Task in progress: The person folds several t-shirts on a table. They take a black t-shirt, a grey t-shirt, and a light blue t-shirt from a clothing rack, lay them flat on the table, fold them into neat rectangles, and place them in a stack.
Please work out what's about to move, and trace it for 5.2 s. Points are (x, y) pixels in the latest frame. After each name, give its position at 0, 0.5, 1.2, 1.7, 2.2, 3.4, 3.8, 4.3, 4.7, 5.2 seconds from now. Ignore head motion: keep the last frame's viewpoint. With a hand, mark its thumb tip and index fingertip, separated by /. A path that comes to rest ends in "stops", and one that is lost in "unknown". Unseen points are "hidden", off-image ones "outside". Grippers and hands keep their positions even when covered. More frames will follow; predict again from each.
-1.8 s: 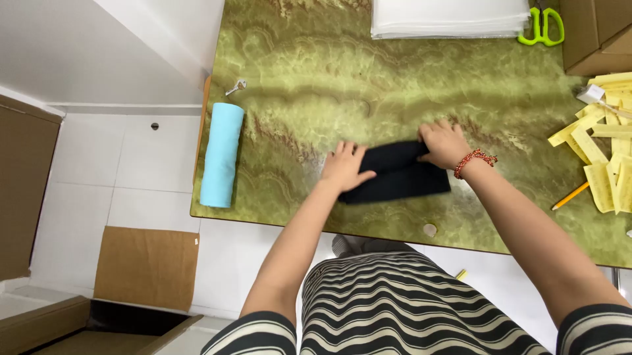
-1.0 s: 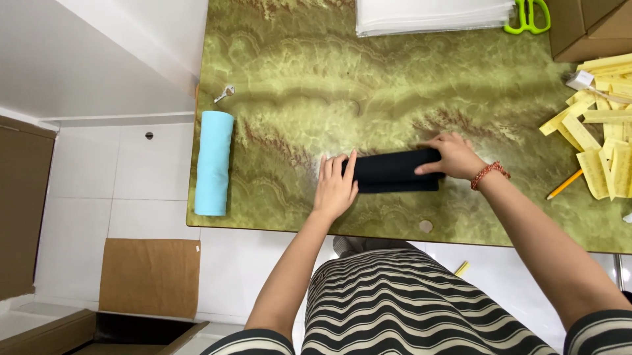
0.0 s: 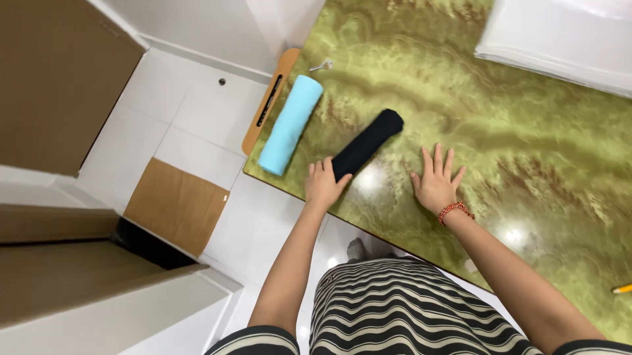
black t-shirt: (365, 145) (319, 127) (329, 131) stops
left hand: (351, 176)/(331, 160) (316, 159)/(297, 145) (403, 177)/(399, 152) (453, 188)/(459, 166) (483, 232)/(507, 228) unknown
right hand: (411, 173)/(422, 148) (409, 171)/(416, 150) (421, 181)/(426, 159) (538, 238)/(566, 230) (516, 301)/(540, 300) unknown

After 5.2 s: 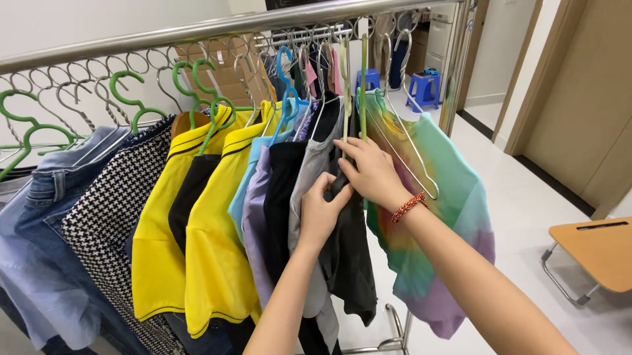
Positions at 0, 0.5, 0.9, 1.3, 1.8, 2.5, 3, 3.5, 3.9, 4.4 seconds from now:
dark grey printed t-shirt: (352, 242) (345, 252) (351, 261) (354, 264) (356, 309) outside outside outside outside outside
pale yellow-green plastic hanger: (346, 113) (340, 155) (347, 155) (356, 151) (352, 148) (352, 148) hidden hidden hidden hidden
left hand: (352, 186)/(343, 188) (340, 216)/(332, 222) (343, 210)/(341, 213) (350, 205)/(333, 217) (345, 215)/(346, 231) (363, 318)/(362, 310) outside outside outside outside
right hand: (339, 161)/(335, 143) (332, 168)/(331, 144) (358, 148)/(330, 155) (382, 143)/(336, 104) (342, 189)/(332, 170) (374, 331)/(375, 302) outside outside outside outside

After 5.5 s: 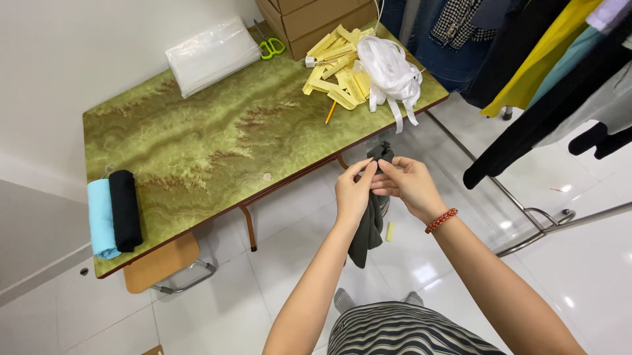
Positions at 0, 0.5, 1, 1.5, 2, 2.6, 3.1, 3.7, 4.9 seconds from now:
dark grey printed t-shirt: (369, 217) (365, 202) (370, 198) (399, 193) (427, 182) (438, 184) (407, 169) (347, 174) (199, 161)
left hand: (373, 165)/(374, 159) (368, 166)/(367, 158) (355, 156)/(362, 138) (373, 161)/(372, 153) (387, 179)/(388, 172) (356, 174)/(357, 171) (330, 162)/(332, 161) (294, 191)/(295, 188) (108, 200)/(102, 201)
right hand: (378, 161)/(378, 167) (372, 161)/(385, 155) (374, 142)/(374, 141) (403, 137)/(402, 137) (449, 134)/(456, 136) (513, 138)/(514, 141) (497, 118)/(497, 115) (416, 89)/(419, 95) (182, 77)/(191, 71)

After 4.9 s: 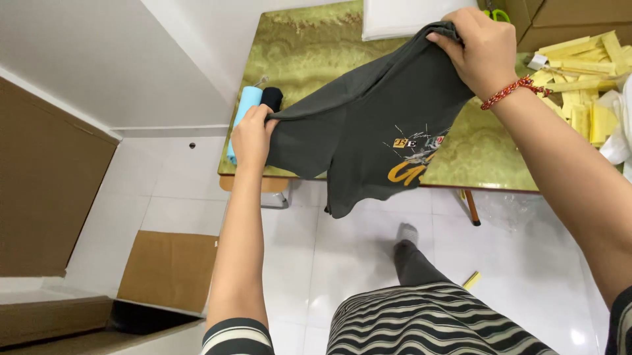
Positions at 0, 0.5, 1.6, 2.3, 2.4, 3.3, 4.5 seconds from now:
dark grey printed t-shirt: (380, 128) (411, 90) (400, 94) (394, 102) (394, 103) (401, 97) (413, 117)
left hand: (275, 119)/(270, 118) (326, 73)/(320, 75) (327, 83)/(331, 80) (333, 98)/(336, 97) (328, 97)/(333, 94) (344, 106)/(330, 82) (372, 133)/(364, 114)
right hand: (431, 29)/(445, 26) outside (389, 60)/(386, 59) (379, 73)/(375, 61) (378, 73)/(375, 61) (332, 100)/(346, 99) (403, 107)/(412, 81)

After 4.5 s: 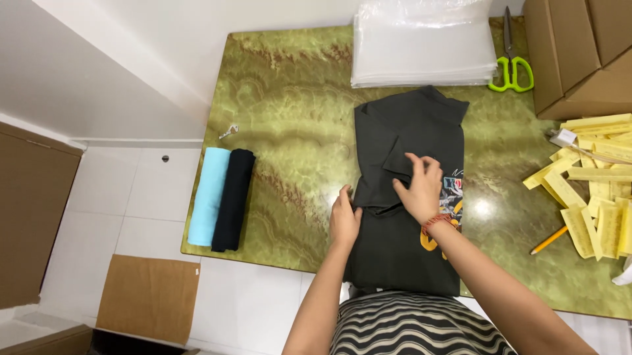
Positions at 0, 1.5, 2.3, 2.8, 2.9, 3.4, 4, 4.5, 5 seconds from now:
dark grey printed t-shirt: (407, 197) (410, 186) (413, 175) (414, 184) (413, 188) (414, 195) (411, 203) (411, 212) (410, 214)
left hand: (358, 210)/(349, 187) (360, 210)/(354, 199) (385, 116)/(380, 104) (378, 117)/(383, 111) (374, 126)/(380, 120) (393, 129)/(390, 119) (381, 147)/(378, 143) (374, 154)/(378, 138) (370, 174)/(371, 167)
right hand: (395, 182)/(408, 153) (440, 182)/(464, 165) (456, 100)/(457, 103) (473, 97)/(467, 115) (463, 113)/(463, 129) (450, 139)/(456, 123) (455, 158)/(458, 151) (459, 163)/(461, 151) (463, 185)/(463, 177)

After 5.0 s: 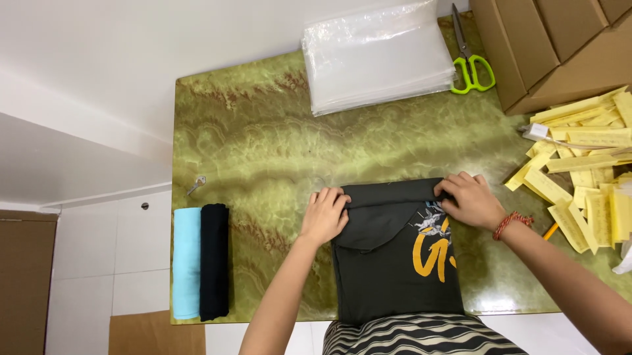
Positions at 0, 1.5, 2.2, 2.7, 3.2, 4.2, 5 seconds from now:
dark grey printed t-shirt: (395, 247) (392, 264) (393, 251) (388, 253) (390, 249) (388, 254) (396, 265)
left hand: (345, 212)/(345, 204) (343, 238)/(340, 208) (340, 206)/(343, 193) (340, 222)/(340, 218) (342, 209)/(344, 185) (344, 225)/(345, 197) (342, 229)/(350, 221)
right hand: (443, 204)/(441, 196) (429, 231)/(431, 210) (435, 190)/(439, 184) (433, 191)/(433, 181) (413, 202)/(415, 183) (413, 216)/(417, 191) (468, 196)/(444, 173)

